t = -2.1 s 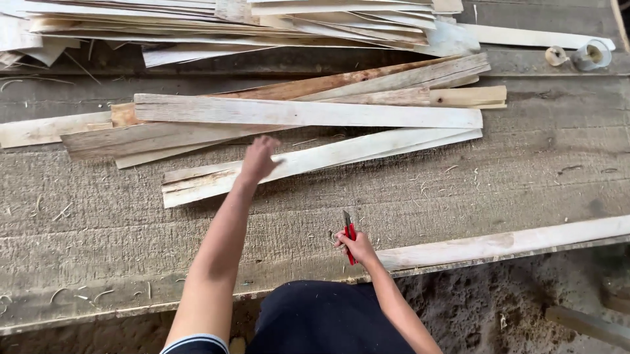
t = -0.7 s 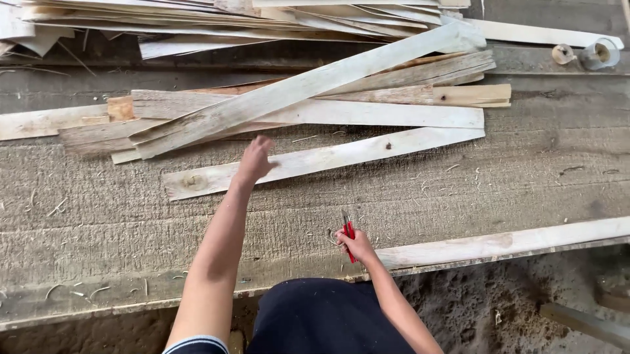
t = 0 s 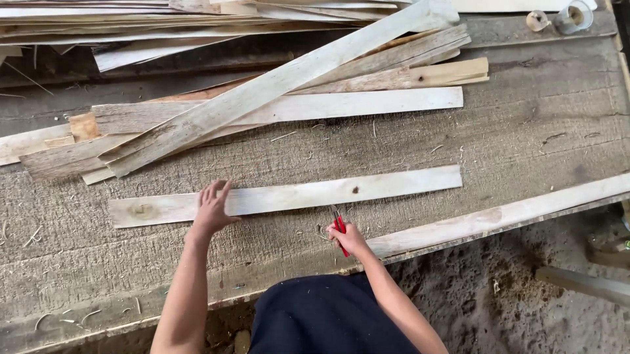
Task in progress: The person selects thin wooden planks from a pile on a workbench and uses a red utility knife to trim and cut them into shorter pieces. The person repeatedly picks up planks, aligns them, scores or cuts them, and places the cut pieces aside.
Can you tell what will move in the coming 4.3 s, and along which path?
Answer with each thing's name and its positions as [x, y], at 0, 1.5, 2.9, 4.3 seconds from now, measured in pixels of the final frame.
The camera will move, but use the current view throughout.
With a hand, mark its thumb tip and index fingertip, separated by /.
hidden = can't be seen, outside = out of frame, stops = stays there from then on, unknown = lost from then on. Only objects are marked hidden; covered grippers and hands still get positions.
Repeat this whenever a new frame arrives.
red utility knife: [341, 233] [353, 240] [353, 230] [377, 249]
pale plank with dark knots: [290, 197] [305, 188] stops
white plank with gray-brown end: [290, 108] [290, 106] [330, 174] [213, 183]
left hand: [242, 221]/[233, 181] [268, 131]/[286, 108] [321, 161]/[323, 165] [131, 133]/[128, 124]
right hand: [330, 231]/[328, 230] [342, 235]/[339, 237] [338, 229]/[336, 227] [363, 242]/[353, 243]

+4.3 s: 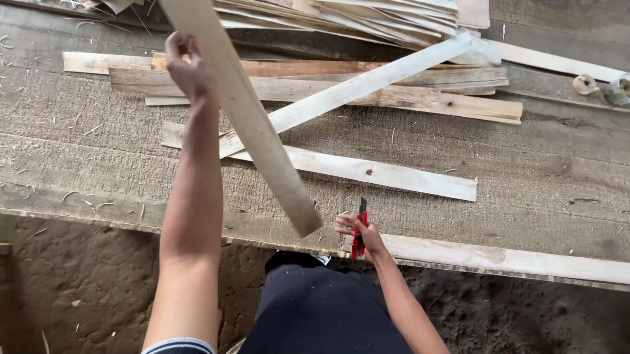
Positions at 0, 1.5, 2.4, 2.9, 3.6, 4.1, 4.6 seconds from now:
red utility knife: [360, 228] [319, 231] [301, 239] [300, 237] [300, 236] [307, 246] [365, 233]
white plank with gray-brown end: [236, 98] [110, 209] [100, 208] [103, 209] [92, 208] [108, 209] [131, 214]
left hand: [192, 42]/[192, 34] [179, 241]/[174, 234] [180, 225]/[170, 208] [180, 226]/[165, 202] [179, 224]/[167, 204] [187, 213]/[179, 197] [250, 193]/[248, 181]
right hand: [349, 216]/[340, 217] [303, 227]/[308, 220] [291, 242]/[295, 237] [290, 240]/[293, 239] [290, 242]/[293, 240] [296, 241]/[298, 239] [357, 222]/[354, 221]

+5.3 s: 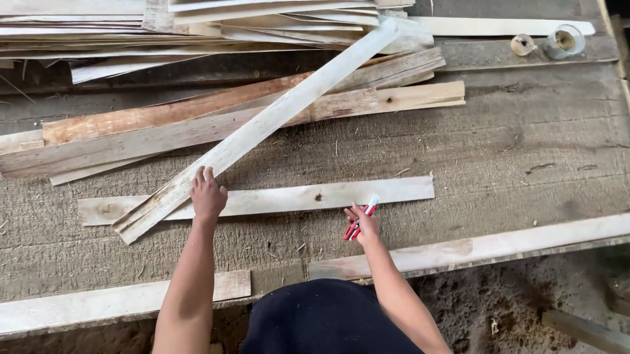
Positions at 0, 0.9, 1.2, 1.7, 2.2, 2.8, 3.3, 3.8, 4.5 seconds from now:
red utility knife: [360, 220] [376, 208] [418, 204] [350, 208] [402, 228] [383, 245] [408, 269] [410, 278] [401, 285]
white plank with split brown end: [266, 122] [285, 64] [285, 64] [285, 64] [285, 64] [285, 64] hidden hidden hidden
pale plank with dark knots: [261, 201] [295, 192] [327, 186] [327, 186] [370, 209] [385, 229] [400, 255] [399, 263] [401, 265]
left hand: [222, 189]/[211, 170] [254, 114]/[245, 97] [247, 193]/[242, 173] [249, 211]/[243, 184] [225, 222]/[205, 212] [229, 251]/[221, 245] [252, 268]/[247, 265] [254, 274]/[254, 272] [268, 282]/[262, 266]
right hand: [352, 203]/[355, 207] [378, 193]/[382, 198] [412, 189]/[412, 191] [343, 194]/[348, 199] [398, 213]/[403, 218] [380, 229]/[386, 235] [403, 251]/[408, 259] [403, 263]/[409, 266] [394, 268]/[396, 271]

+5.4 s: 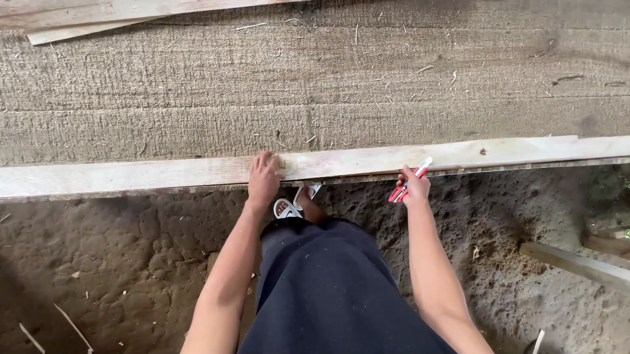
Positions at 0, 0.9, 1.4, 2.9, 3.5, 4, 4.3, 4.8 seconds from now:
red utility knife: [411, 181] [415, 178] [413, 170] [408, 168] stops
pale plank with dark knots: [418, 156] [419, 156] [419, 146] [418, 144] [423, 141] [416, 141] stops
left hand: [283, 178]/[278, 158] [272, 168]/[271, 146] [260, 153]/[262, 141] [258, 150]/[265, 139] [269, 162]/[267, 141] [268, 162]/[266, 143] [289, 164]/[289, 141] [273, 160]/[281, 139]
right hand: [404, 167]/[407, 170] [409, 165]/[413, 169] [407, 157]/[411, 161] [402, 155]/[406, 160] stops

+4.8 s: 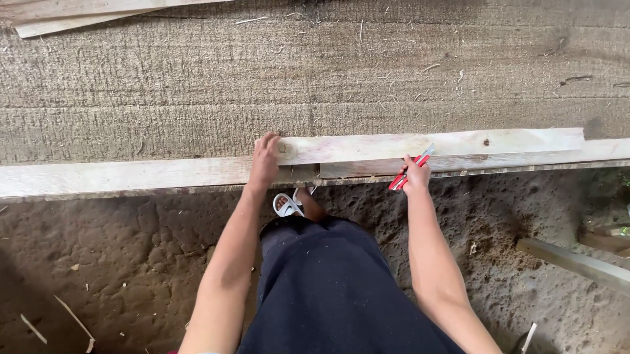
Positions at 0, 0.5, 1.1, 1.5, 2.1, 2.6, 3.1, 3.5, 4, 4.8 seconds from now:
red utility knife: [411, 168] [412, 170] [408, 172] [406, 168] [333, 170] [325, 168] [324, 168] [326, 178] [342, 190] [383, 153]
pale plank with dark knots: [421, 146] [423, 147] [422, 148] [422, 148] [421, 147] [421, 147] [420, 146] [418, 148] [421, 146] [449, 123]
left hand: [274, 160]/[281, 139] [275, 153]/[272, 141] [306, 161]/[290, 139] [311, 162]/[288, 139] [311, 162]/[289, 139] [310, 163]/[288, 138] [310, 163]/[290, 139] [309, 163]/[289, 138] [311, 163]/[290, 136] [306, 155]/[295, 120]
right hand: [406, 155]/[410, 158] [405, 157]/[409, 160] [402, 158]/[405, 163] [398, 157]/[400, 161] [327, 161]/[328, 167] [319, 159]/[321, 165] [316, 161]/[318, 167] [318, 169]/[321, 182] [334, 181]/[333, 184] [375, 139]/[383, 147]

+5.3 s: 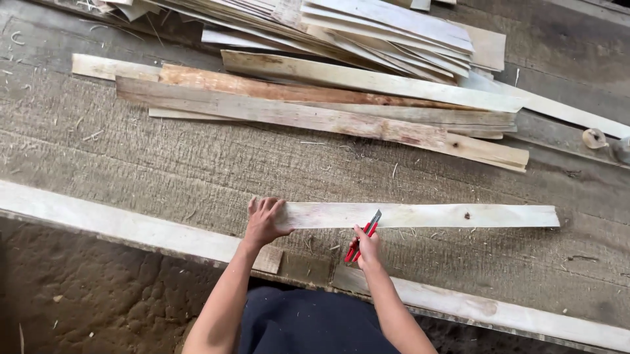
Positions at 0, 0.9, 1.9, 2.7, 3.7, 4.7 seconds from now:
red utility knife: [363, 237] [275, 166] outside outside outside [217, 23]
pale plank with dark knots: [408, 215] [338, 141] stops
left hand: [294, 231]/[285, 201] [195, 124]/[194, 113] [193, 93]/[186, 71] [194, 97]/[184, 72] [190, 90]/[185, 71] [193, 90]/[192, 72]
right hand: [354, 225]/[360, 230] [264, 159]/[265, 159] outside outside outside [206, 22]/[210, 20]

